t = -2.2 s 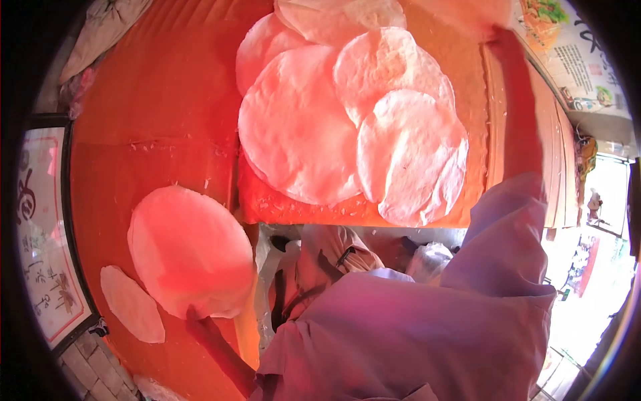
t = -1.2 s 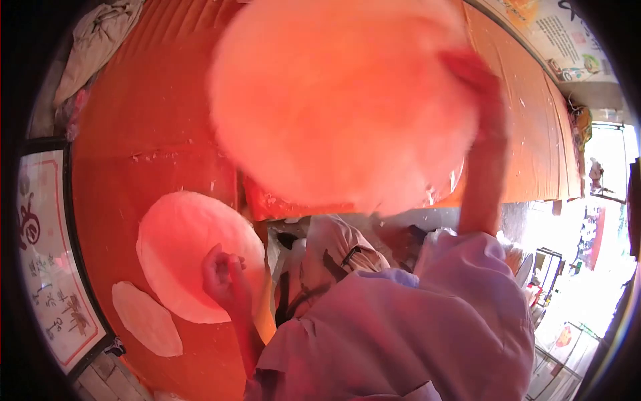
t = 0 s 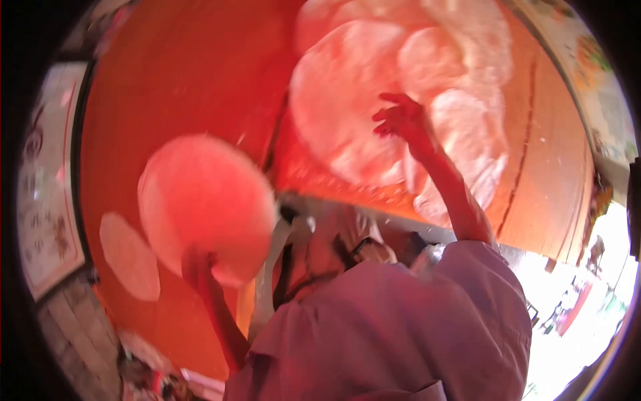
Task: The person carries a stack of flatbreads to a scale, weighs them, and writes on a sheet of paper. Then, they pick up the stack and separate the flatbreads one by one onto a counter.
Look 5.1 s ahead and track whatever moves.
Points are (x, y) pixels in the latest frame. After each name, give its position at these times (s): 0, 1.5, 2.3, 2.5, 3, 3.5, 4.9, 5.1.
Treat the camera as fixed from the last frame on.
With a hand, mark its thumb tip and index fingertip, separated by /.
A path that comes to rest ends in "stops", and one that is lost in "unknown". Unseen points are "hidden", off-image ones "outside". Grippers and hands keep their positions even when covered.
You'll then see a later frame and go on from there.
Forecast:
stack of round flatbreads: (207, 209) (193, 252) (177, 264) (180, 262) (194, 233) (204, 215) (182, 247) (185, 245)
thin round flatbread: (207, 206) (210, 226) (193, 230) (194, 229) (203, 214) (261, 74) (314, 58) (314, 58)
thin round flatbread: hidden hidden hidden hidden hidden (206, 209) (187, 235) (190, 234)
left hand: (202, 252)/(197, 244) (197, 297)/(199, 275) (176, 291)/(171, 273) (184, 289)/(175, 271) (198, 287)/(195, 266) (206, 280)/(201, 263) (187, 286)/(185, 267) (196, 284)/(190, 267)
right hand: (386, 114)/(381, 97) (210, 248)/(211, 225) (203, 290)/(206, 277) (203, 278)/(208, 271) (210, 286)/(210, 276) (344, 18)/(333, 3) (211, 275)/(210, 272) (211, 268)/(213, 266)

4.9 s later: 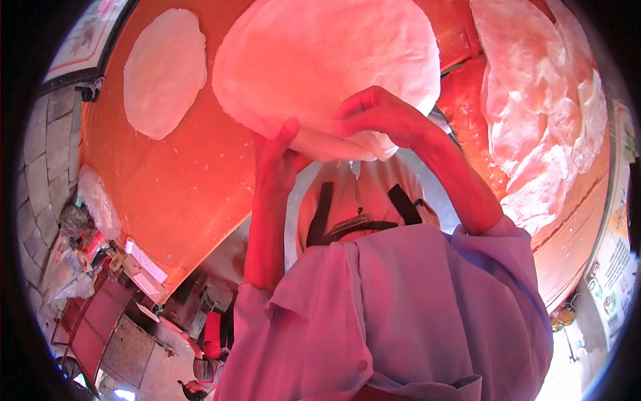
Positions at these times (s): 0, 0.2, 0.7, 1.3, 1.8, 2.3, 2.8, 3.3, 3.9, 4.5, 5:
stack of round flatbreads: (327, 70) (325, 73) (330, 76) (339, 66) (354, 60) (361, 59) (346, 61) (335, 69) (315, 76) (305, 77) (302, 80)
thin round flatbread: (327, 67) (325, 69) (330, 64) outside (573, 51) (573, 51) (573, 51) (573, 51) hidden hidden hidden
thin round flatbread: hidden hidden hidden (340, 63) (354, 58) (362, 57) (347, 57) (341, 59) (505, 67) (492, 62) (492, 62)
thin round flatbread: hidden hidden hidden hidden hidden hidden hidden hidden (323, 72) (304, 75) (300, 77)
left hand: (292, 122)/(285, 100) (294, 129)/(287, 107) (285, 136)/(287, 117) (290, 140)/(291, 121) (278, 140)/(280, 110) (286, 121)/(289, 111) (280, 130)/(285, 118) (292, 133)/(291, 117) (241, 144)/(250, 126) (273, 130)/(266, 104) (267, 131)/(260, 110)
right hand: (343, 129)/(336, 125) (346, 122)/(344, 123) (355, 98)/(355, 100) unknown

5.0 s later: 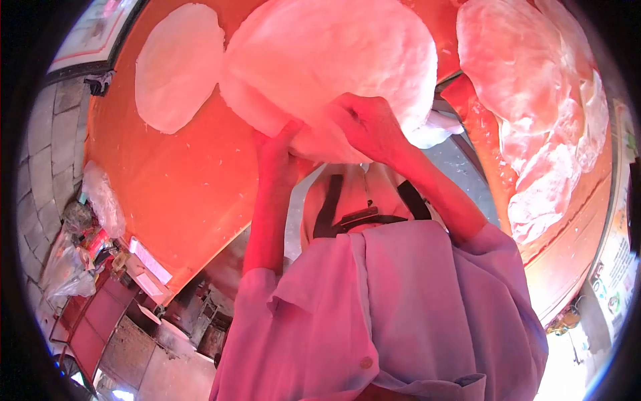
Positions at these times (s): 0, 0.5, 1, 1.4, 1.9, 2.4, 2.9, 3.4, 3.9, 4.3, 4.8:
stack of round flatbreads: (329, 72) (355, 71) (332, 81) (341, 73) (356, 68) (331, 73) (329, 76) (330, 75) (337, 68) (336, 69) (351, 61)
thin round flatbread: (329, 68) (362, 69) (391, 66) (537, 130) stops
thin round flatbread: hidden hidden hidden (346, 71) (364, 66) (332, 71) (329, 72) (368, 45) (511, 28) (535, 8) (540, 23)
left hand: (292, 121)/(283, 102) (284, 128)/(298, 114) (290, 138)/(285, 119) (292, 139)/(286, 116) (292, 128)/(294, 102) (292, 125)/(287, 101) (289, 128)/(285, 107) (290, 140)/(294, 123) (289, 140)/(292, 124) (286, 140)/(288, 125) (277, 136)/(280, 114)
right hand: (328, 122)/(332, 115) (321, 139)/(324, 132) (442, 60)/(434, 52) (553, 188)/(551, 187) (498, 147)/(505, 139) (333, 123)/(335, 116) (341, 128)/(344, 127) (403, 29)/(403, 34) (553, 63)/(551, 64) unknown

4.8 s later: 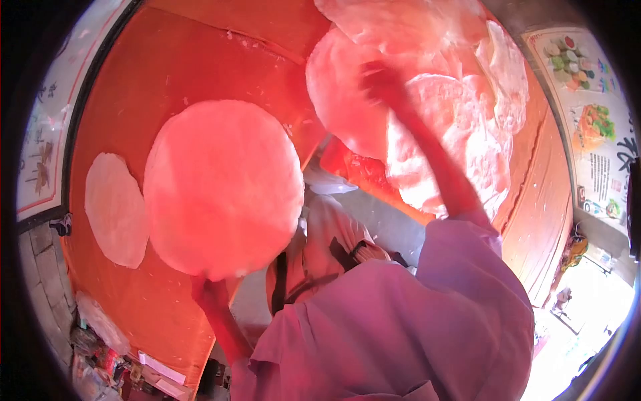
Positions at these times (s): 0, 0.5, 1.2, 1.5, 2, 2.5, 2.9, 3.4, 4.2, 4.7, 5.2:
stack of round flatbreads: (223, 188) (212, 195) (207, 207) (200, 203) (209, 198) (215, 194) (222, 188) (228, 197) (222, 188) (217, 207) (218, 197)
thin round flatbread: (223, 185) (219, 183) (218, 191) (213, 186) (208, 181) (369, 70) (366, 79) stops
thin round flatbread: hidden hidden hidden hidden hidden (214, 191) (222, 185) (228, 194) (222, 183) (218, 199) (217, 190)
left hand: (197, 272)/(195, 251) (194, 261)/(191, 239) (200, 266)/(196, 243) (200, 263)/(187, 245) (209, 261)/(203, 247) (212, 263)/(218, 247) (216, 259)/(223, 245) (242, 290)/(249, 273) (196, 277)/(202, 269) (187, 269)/(192, 251) (207, 258)/(200, 240)
right hand: (367, 84)/(362, 72) (222, 225)/(220, 220) (226, 252)/(227, 243) (223, 267)/(228, 253) (212, 202)/(225, 205) (431, 142)/(437, 141) (402, 287)/(406, 288) (401, 279)/(403, 278) (405, 302)/(406, 298) (244, 251)/(234, 233) (221, 242)/(223, 240)

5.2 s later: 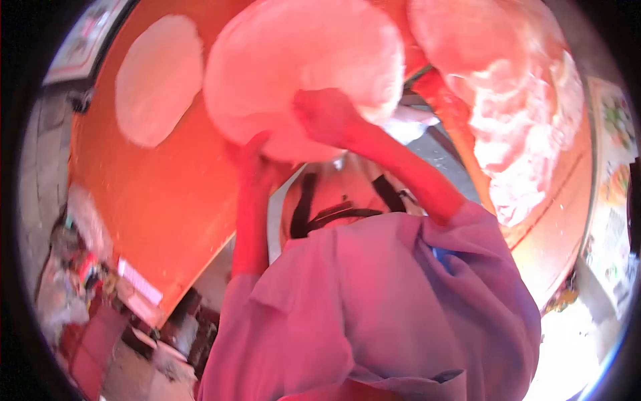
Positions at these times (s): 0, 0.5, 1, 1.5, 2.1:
thin round flatbread: (303, 70) (469, 51) (465, 64) stops
thin round flatbread: hidden (310, 71) (301, 72) (295, 77) (340, 57)
left hand: (265, 135)/(258, 119) (262, 136)/(250, 114) (265, 117)/(264, 95) (260, 134)/(255, 111) (277, 133)/(260, 112)
right hand: (300, 113)/(304, 113) (527, 95)/(524, 92) (340, 102)/(332, 87) (297, 125)/(291, 103) (337, 71)/(341, 63)

